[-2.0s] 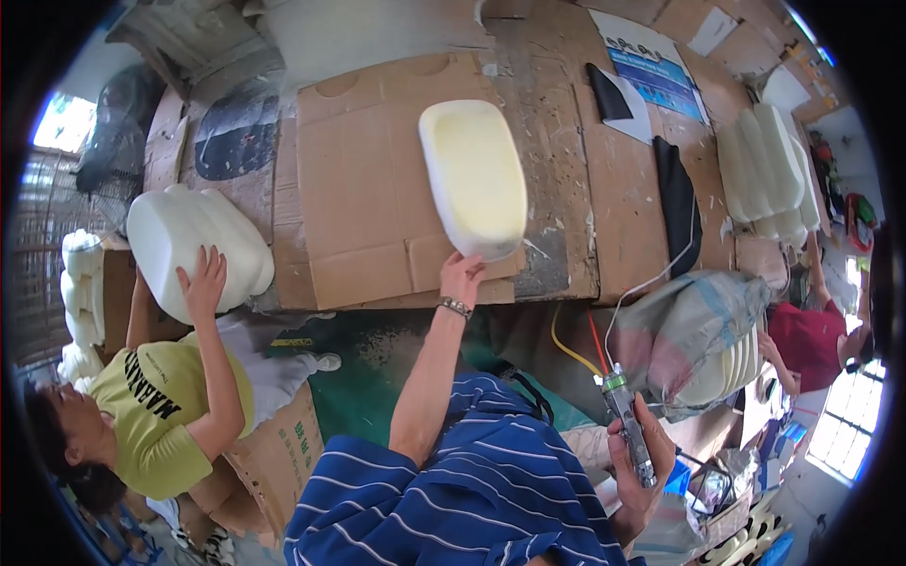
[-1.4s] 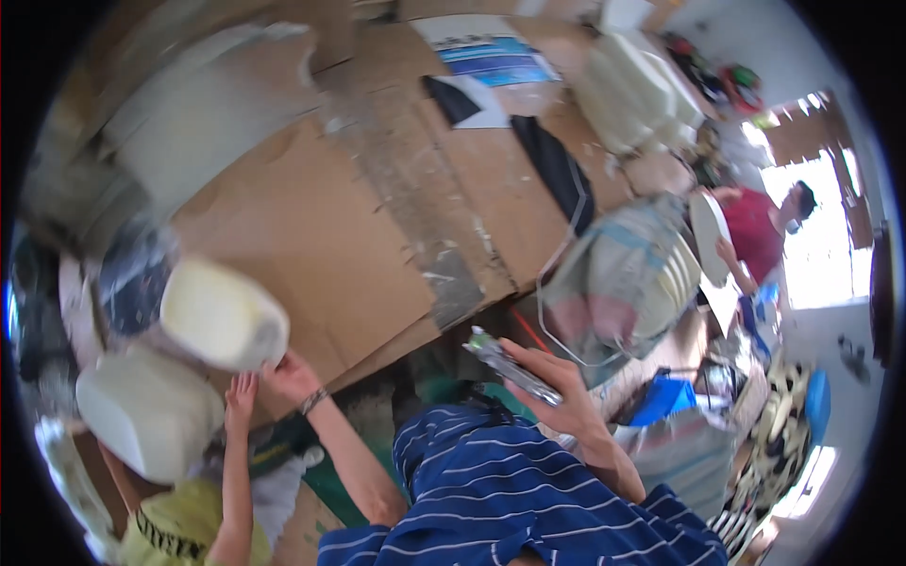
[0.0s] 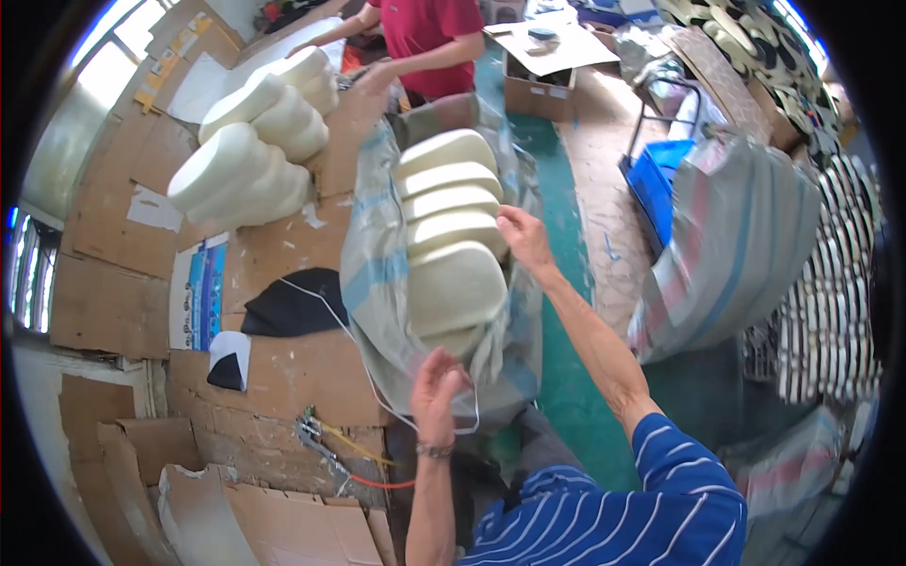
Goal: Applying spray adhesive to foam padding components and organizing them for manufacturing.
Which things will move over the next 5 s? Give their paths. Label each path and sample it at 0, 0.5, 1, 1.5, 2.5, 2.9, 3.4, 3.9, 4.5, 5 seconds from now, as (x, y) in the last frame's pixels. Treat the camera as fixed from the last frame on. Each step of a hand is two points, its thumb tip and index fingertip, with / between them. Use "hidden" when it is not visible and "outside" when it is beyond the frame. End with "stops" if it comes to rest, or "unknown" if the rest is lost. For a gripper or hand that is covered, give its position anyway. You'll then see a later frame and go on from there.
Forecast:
white foam pad: (456, 287) (459, 294) (443, 358) (431, 297) (279, 547) outside (285, 557) (299, 562) (299, 562) (314, 565)
white foam pad: (456, 231) (461, 240) (452, 322) (478, 271) (297, 520) (298, 544) (311, 536) (267, 522) (328, 557) (312, 535)
white foam pad: (452, 202) (460, 210) (460, 286) (531, 240) (297, 513) (289, 534) (307, 531) (289, 530) (310, 551) (305, 558)
white foam pad: (450, 178) (456, 187) (469, 252) (600, 209) (302, 472) (284, 498) (306, 502) (315, 510) (312, 525) (315, 553)
left hand: (456, 374)/(444, 349) (456, 318)/(429, 319) (423, 345)/(433, 332) (459, 351)/(462, 327) (303, 547)/(300, 518) (318, 560)/(313, 539) (326, 550)/(325, 549) (316, 550)/(315, 532) (312, 565)/(305, 549) (341, 560)/(336, 552)
right hand: (501, 220)/(501, 210) (488, 162)/(485, 171) (491, 242)/(479, 243) (649, 282)/(628, 248) (266, 492)/(267, 452) (247, 528)/(239, 487) (280, 518)/(291, 496) (300, 544)/(272, 515) (241, 536)/(218, 474) (280, 554)/(259, 526)

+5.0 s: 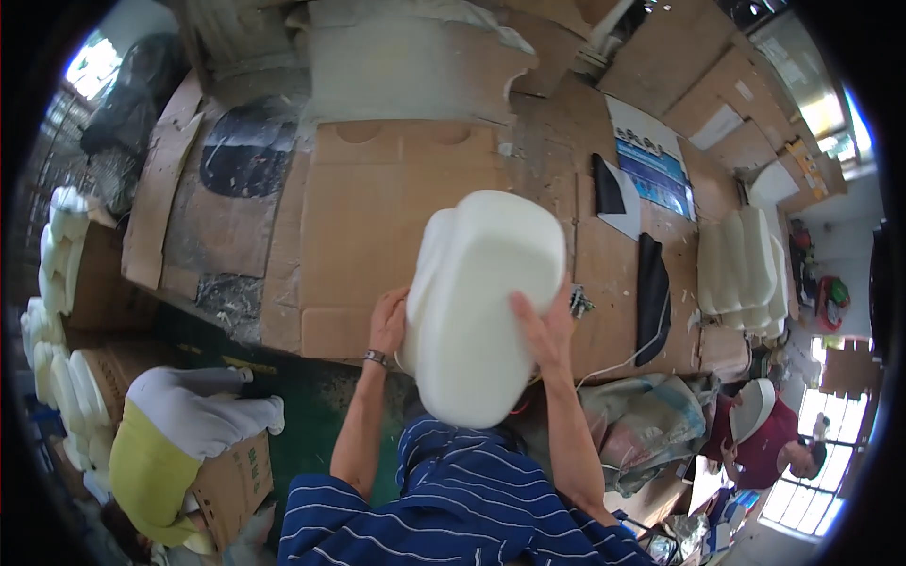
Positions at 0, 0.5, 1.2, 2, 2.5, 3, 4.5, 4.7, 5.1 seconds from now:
metal spray gun with hoses: (579, 301) (579, 301) (579, 301) (575, 306) (561, 307) stops
white foam pad: (423, 283) (422, 288) hidden hidden (483, 305) stops
white foam pad: (488, 304) (509, 294) (444, 297) (441, 295) (459, 292) stops
white foam pad: (442, 276) (449, 280) hidden hidden (477, 301) stops
white foam pad: (432, 279) (437, 282) hidden hidden (478, 302) stops
white foam pad: hidden hidden hidden hidden hidden hidden (565, 448) (592, 456) (678, 478)
striped woven sack of foam pads: (640, 429) (640, 429) (640, 429) (640, 429) (640, 429) (606, 430) (618, 442) (633, 449) (609, 429)
left hand: (404, 301)/(408, 289) (423, 299)/(418, 288) (424, 357)/(441, 350) (287, 423)/(282, 402) (429, 340)/(413, 312) (624, 474)/(638, 468) (558, 479)/(552, 471) (558, 474)/(549, 464) (570, 457)/(577, 430)
right hand: (520, 295)/(553, 266) (546, 297)/(544, 287) (517, 312)/(492, 303) (545, 321)/(569, 311) (629, 400)/(642, 395) (522, 421)/(524, 416) (560, 465)/(573, 459) (584, 480)/(595, 476) (635, 510)/(645, 507)

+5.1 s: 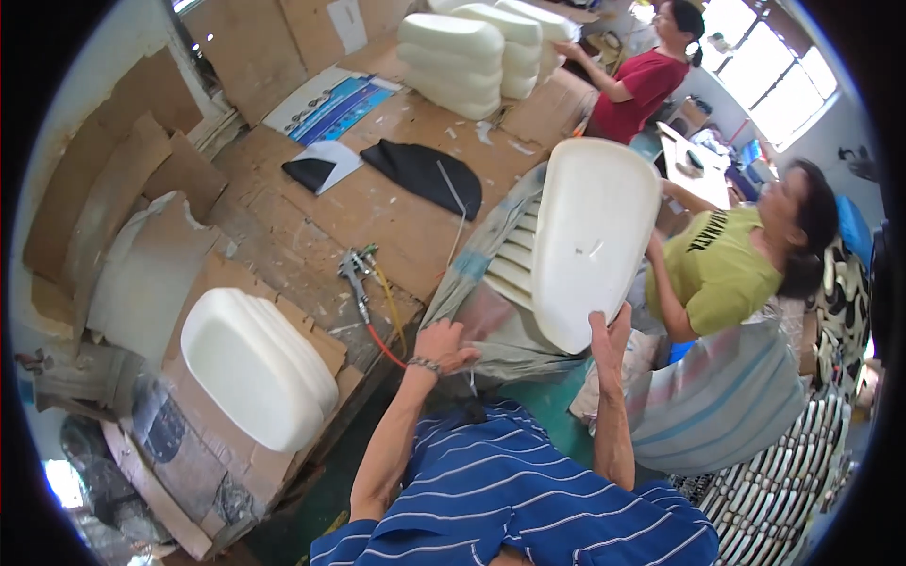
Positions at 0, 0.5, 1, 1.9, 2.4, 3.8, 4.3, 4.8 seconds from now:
metal spray gun with hoses: (354, 277) (354, 277) (358, 275) (364, 272) (362, 287) (409, 483) (429, 503) (427, 518)
white foam pad: (595, 241) (447, 205) (220, 365) (224, 370) (227, 375) (234, 375) stops
striped woven sack of foam pads: (495, 290) (521, 285) stops
left hand: (477, 353)/(458, 328) (338, 305)/(360, 277) (234, 425)/(220, 384) (247, 408)/(220, 400) (248, 409)/(221, 404) (297, 437)/(292, 431) stops
right hand: (597, 314)/(609, 297) (517, 293)/(531, 254) (298, 463)/(253, 413) (365, 302)/(376, 278) (363, 312)/(372, 303) (396, 527)/(391, 450) (429, 530)/(402, 483) (429, 534)/(400, 493)

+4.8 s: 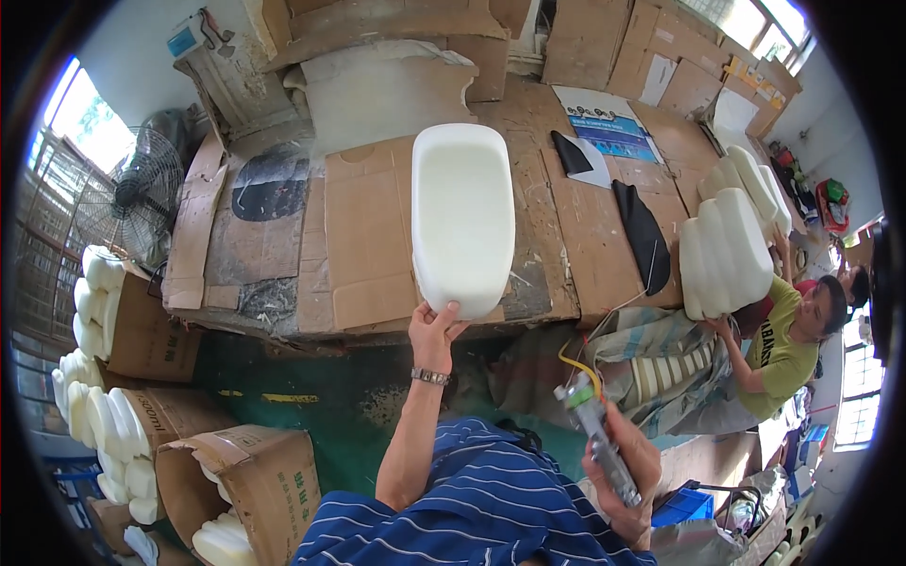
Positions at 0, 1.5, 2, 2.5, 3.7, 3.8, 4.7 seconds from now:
metal spray gun with hoses: (597, 439) (630, 427) (654, 398) (619, 393) (607, 439) (607, 438) (619, 454)
white foam pad: (442, 217) (442, 217) (442, 217) (442, 217) (458, 229) stops
white foam pad: (463, 219) (463, 220) (442, 208) (312, 177) (329, 198) stops
left hand: (453, 303)/(442, 296) (448, 312)/(436, 302) (415, 299)/(417, 277) (302, 248)/(302, 234) (445, 314)/(433, 301) stops
right hand: (589, 453)/(615, 401) (619, 463)/(632, 410) (634, 414)/(657, 363) (608, 403)/(627, 359) (607, 443)/(623, 398) (606, 448)/(621, 401) (618, 475)/(625, 427)

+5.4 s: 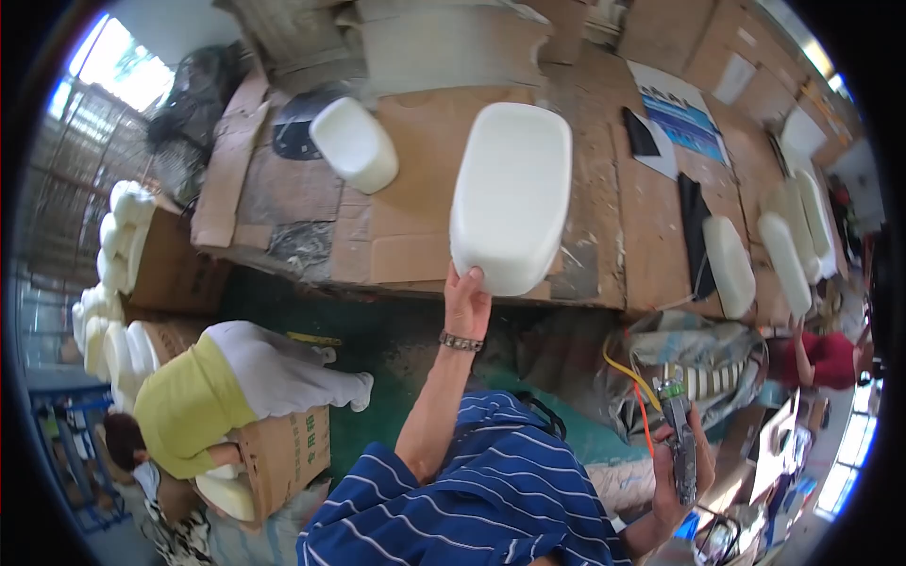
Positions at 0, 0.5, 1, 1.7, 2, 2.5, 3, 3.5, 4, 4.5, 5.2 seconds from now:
metal spray gun with hoses: (678, 436) (640, 425) (623, 435) (648, 456) (656, 452) (658, 458) (672, 427) (644, 396) (616, 353) (543, 266) (665, 353)
white foam pad: (511, 195) (329, 125) (335, 148) (335, 148) (335, 148) (335, 148) (335, 148) (335, 148) (335, 148) (335, 148) hidden
white foam pad: hidden (507, 203) (507, 203) (510, 204) (509, 203) (510, 203) (509, 201) (362, 123) (341, 132) stops
left hand: (469, 273)/(465, 250) (334, 175)/(339, 167) (473, 287)/(466, 277) (491, 287)/(482, 281) (490, 286)/(483, 281) (491, 287)/(484, 281) (491, 269)/(491, 252) (363, 178)/(359, 165) (394, 183)/(394, 193) (526, 262)/(492, 238) (517, 267)/(493, 251)
right hand: (657, 449)/(688, 404) (633, 438)/(658, 391) (623, 447)/(644, 402) (641, 469)/(660, 424) (641, 474)/(659, 429) (647, 474)/(665, 428) (657, 438)/(684, 400) (632, 412)/(658, 369) (592, 368)/(594, 334) (535, 309)/(526, 282) (641, 361)/(647, 327)

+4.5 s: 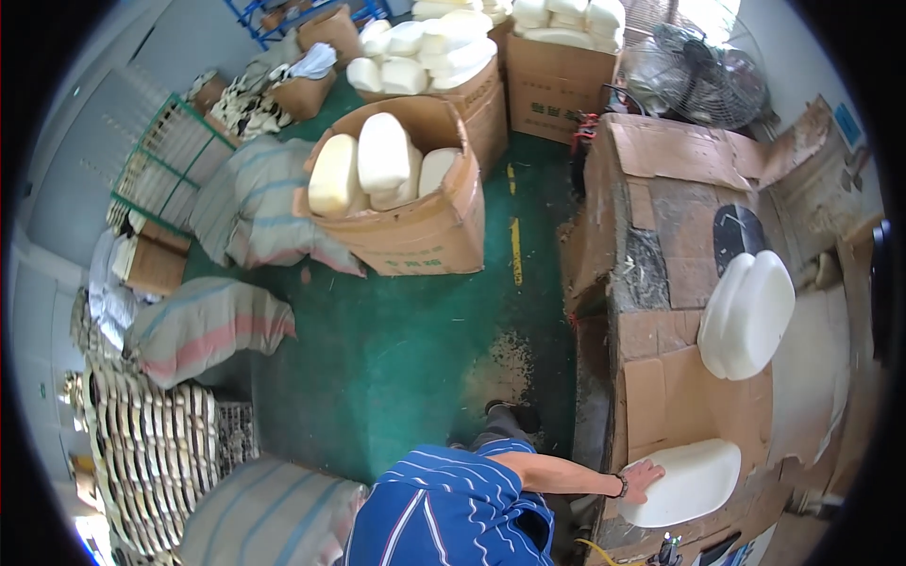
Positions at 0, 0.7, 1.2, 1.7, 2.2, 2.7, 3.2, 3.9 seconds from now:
metal spray gun with hoses: (665, 552) outside outside outside outside outside outside outside
white foam pad: (682, 483) (685, 491) (681, 481) (681, 480) (682, 480) (681, 479) (682, 480) (785, 354)
left hand: (642, 504)/(661, 471) (638, 498)/(650, 474) (635, 486)/(643, 457) (622, 489)/(622, 474) (622, 483)/(623, 475) (620, 480)/(624, 474) (622, 488)/(628, 477) (741, 365)/(748, 355)
right hand: (634, 551)/(652, 539) outside outside outside outside outside outside outside

